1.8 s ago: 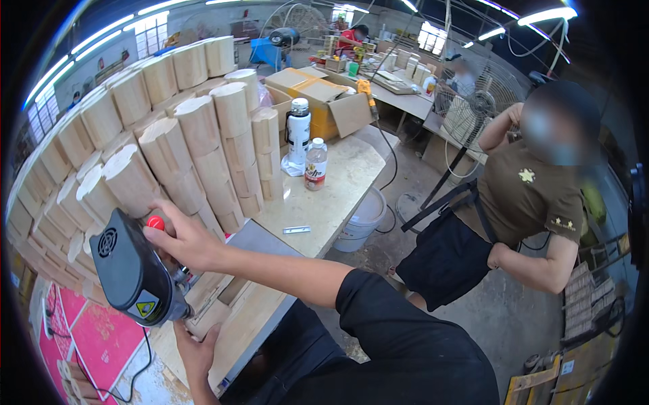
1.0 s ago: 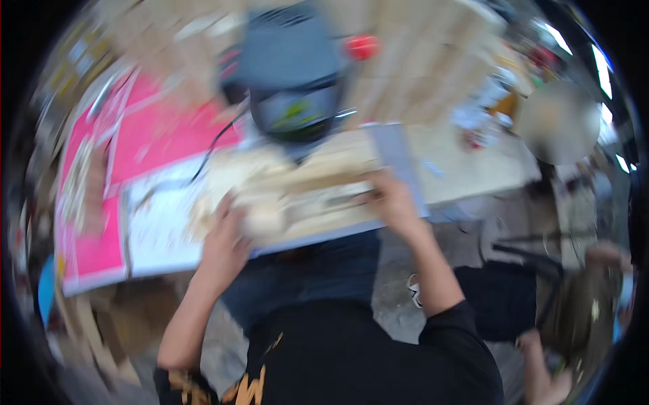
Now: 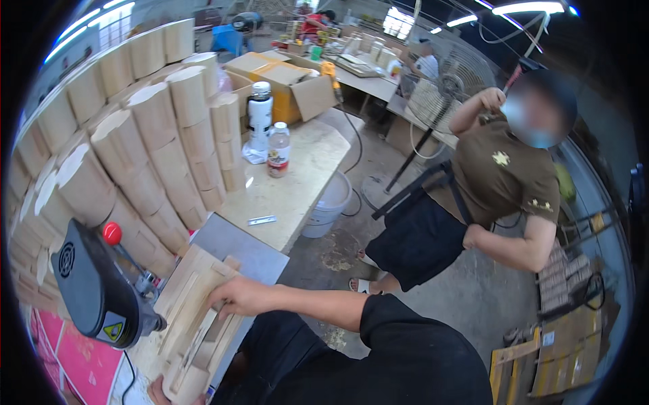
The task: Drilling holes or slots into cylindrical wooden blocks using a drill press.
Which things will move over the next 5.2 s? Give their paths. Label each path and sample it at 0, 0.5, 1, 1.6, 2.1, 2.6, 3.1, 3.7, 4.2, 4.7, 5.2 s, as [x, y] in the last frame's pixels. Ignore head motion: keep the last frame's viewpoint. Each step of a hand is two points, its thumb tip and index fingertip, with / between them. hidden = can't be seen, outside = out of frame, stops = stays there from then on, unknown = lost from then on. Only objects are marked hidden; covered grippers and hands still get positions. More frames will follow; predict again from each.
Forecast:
slotted cylindrical wooden block: [187, 383] outside hidden hidden hidden hidden hidden hidden hidden hidden hidden
slotted cylindrical wooden block: hidden hidden [74, 296] [74, 296] [74, 296] hidden hidden [138, 381] [190, 385] [192, 363] [187, 334]
narrow wooden guide jig: [204, 335] [213, 319] [209, 293] [218, 293] [213, 308] [202, 313] [202, 313] [202, 313] [215, 319] [213, 316] [201, 307]
left hand: [195, 394]/[158, 375] outside outside unknown
right hand: [223, 317]/[210, 305] [237, 288]/[226, 279] [234, 275]/[224, 265] [244, 273]/[231, 263] [245, 285]/[233, 272] [313, 347]/[311, 351] [298, 330]/[300, 331] [264, 276]/[258, 264] [235, 293]/[221, 286] [233, 288]/[219, 283] [221, 287]/[207, 273]

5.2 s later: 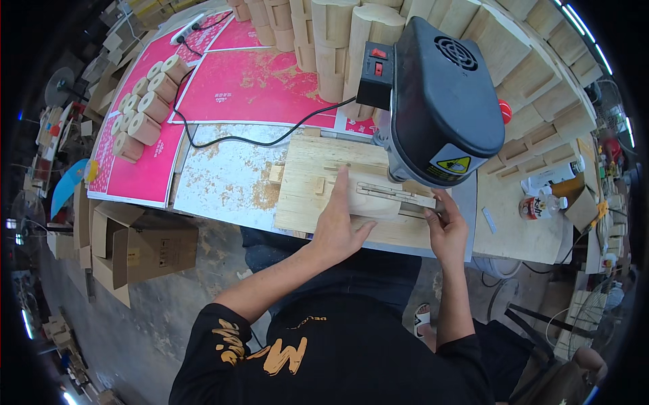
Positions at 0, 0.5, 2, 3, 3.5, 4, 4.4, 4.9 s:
slotted cylindrical wooden block: [372, 196] [373, 189] [392, 188] [311, 213] [330, 203] [363, 194] [373, 189] [380, 185]
narrow wooden guide jig: [398, 196] [401, 188] [426, 191] [376, 218] [396, 209] [408, 197] [402, 186] [411, 182]
drill press lever with red knob: [504, 111] [504, 111] [468, 214] [508, 115] stops
left hand: [372, 223]/[342, 167] [375, 210]/[347, 158] [396, 210]/[365, 157] [307, 240]/[309, 201] [307, 221]/[318, 187] [348, 217]/[354, 177] [378, 216]/[343, 162] [383, 208]/[351, 157]
right hand: [428, 211]/[435, 192] [429, 213]/[442, 186] [450, 222]/[451, 216] [418, 230]/[423, 209] [427, 226]/[432, 211] [437, 214]/[442, 199] [427, 201]/[431, 183] [429, 202]/[437, 177]

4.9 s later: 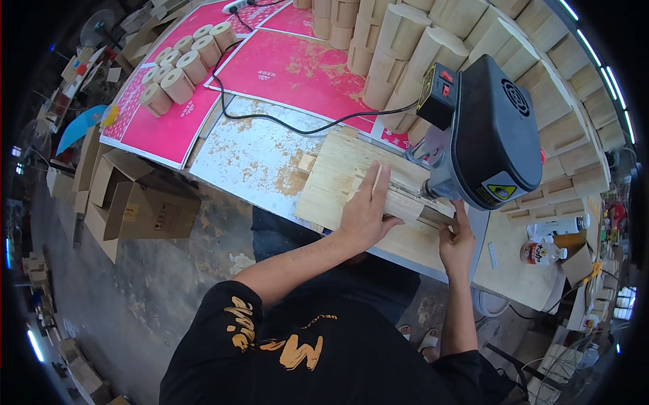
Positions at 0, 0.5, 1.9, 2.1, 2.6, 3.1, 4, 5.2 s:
slotted cylindrical wooden block: [398, 196] [393, 194] [401, 206] [387, 221] [317, 189] [368, 211] [393, 195] [412, 204]
narrow wooden guide jig: [426, 200] [421, 205] [421, 205] [407, 218] [403, 237] [414, 228] [452, 210] [452, 210]
drill press lever with red knob: [542, 155] [528, 194] [538, 156] [538, 156] [538, 156] [538, 156] [538, 156] [458, 233]
left hand: [398, 219]/[381, 163] [391, 215]/[374, 161] [395, 229]/[386, 168] [371, 245]/[368, 199] [288, 192]/[300, 178] [335, 228]/[356, 196] [391, 218]/[368, 159] [406, 222]/[390, 168]
right hand: [441, 223]/[453, 200] [539, 179]/[512, 182] [530, 163]/[524, 139] [431, 231]/[440, 208] [452, 266]/[452, 253] [436, 246]/[444, 233] [478, 199]/[482, 183] [439, 232]/[446, 228]

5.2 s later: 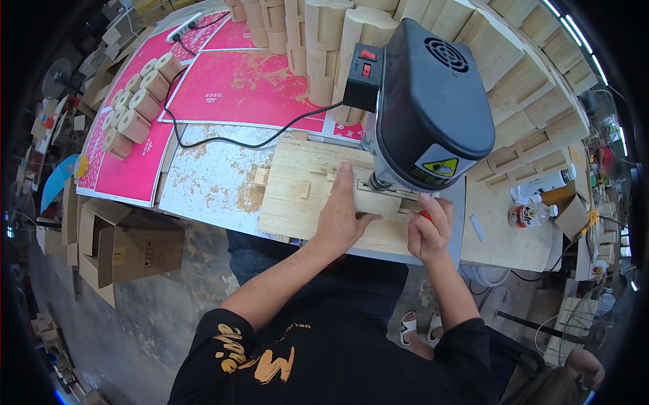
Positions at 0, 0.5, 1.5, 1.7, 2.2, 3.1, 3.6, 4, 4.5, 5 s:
slotted cylindrical wooden block: [375, 195] [372, 193] [378, 196] [377, 196] [380, 195] [219, 200] [136, 172] [128, 150] [124, 130] [124, 130]
slotted cylindrical wooden block: [327, 23] [327, 23] [327, 23] [327, 23] [327, 23] [327, 23] [327, 23] [327, 23] [327, 23] [314, 19]
narrow wooden guide jig: [403, 196] [403, 196] [403, 196] [403, 196] [403, 196] [400, 222] [395, 206] [398, 209] [398, 216] [395, 225]
drill press lever with red knob: [426, 217] [479, 106] [481, 112] [486, 114] [427, 218] hidden hidden hidden [496, 115] [496, 115]
left hand: [374, 215]/[343, 164] [372, 215]/[341, 164] [373, 218]/[342, 168] [374, 217]/[343, 166] [375, 218]/[348, 169] [233, 223]/[209, 177] [162, 179]/[140, 158] [145, 148]/[117, 151] [168, 103]/[137, 100] [332, 41]/[309, 12]
right hand: [407, 219]/[412, 214] [496, 111]/[474, 92] [488, 143]/[471, 128] [503, 116]/[475, 103] [411, 212]/[416, 207] [432, 231]/[432, 216] [422, 222]/[423, 204] [422, 226]/[426, 208] [427, 235]/[430, 220] [423, 239]/[424, 222]

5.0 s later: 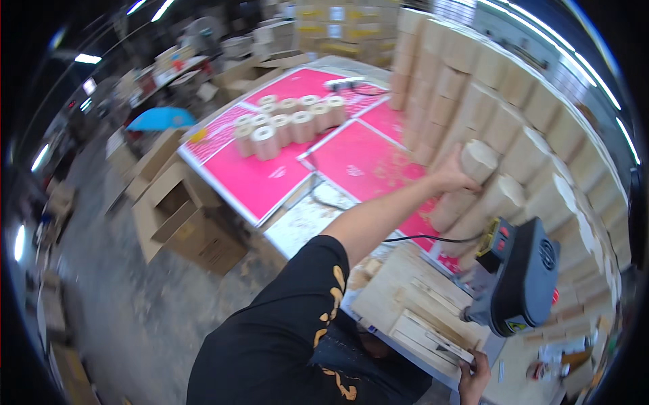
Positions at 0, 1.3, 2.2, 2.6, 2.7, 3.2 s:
slotted cylindrical wooden block: [475, 164] [415, 311] [451, 318] [440, 313] [446, 318] [439, 311]
narrow wooden guide jig: [448, 347] [449, 336] [474, 325] [463, 321] [468, 325] [457, 323]
drill press lever with red knob: [555, 297] [555, 297] [555, 297] [555, 297] [555, 297] [549, 313]
left hand: [477, 186]/[468, 148] [391, 318]/[434, 305] [438, 335]/[444, 290] [427, 326]/[432, 284] [429, 327]/[434, 288] [424, 326]/[423, 283]
right hand: [461, 366]/[469, 353] [463, 356]/[472, 344] [482, 337]/[492, 330] [469, 337]/[487, 323] [472, 342]/[490, 329] [567, 317]/[558, 298]

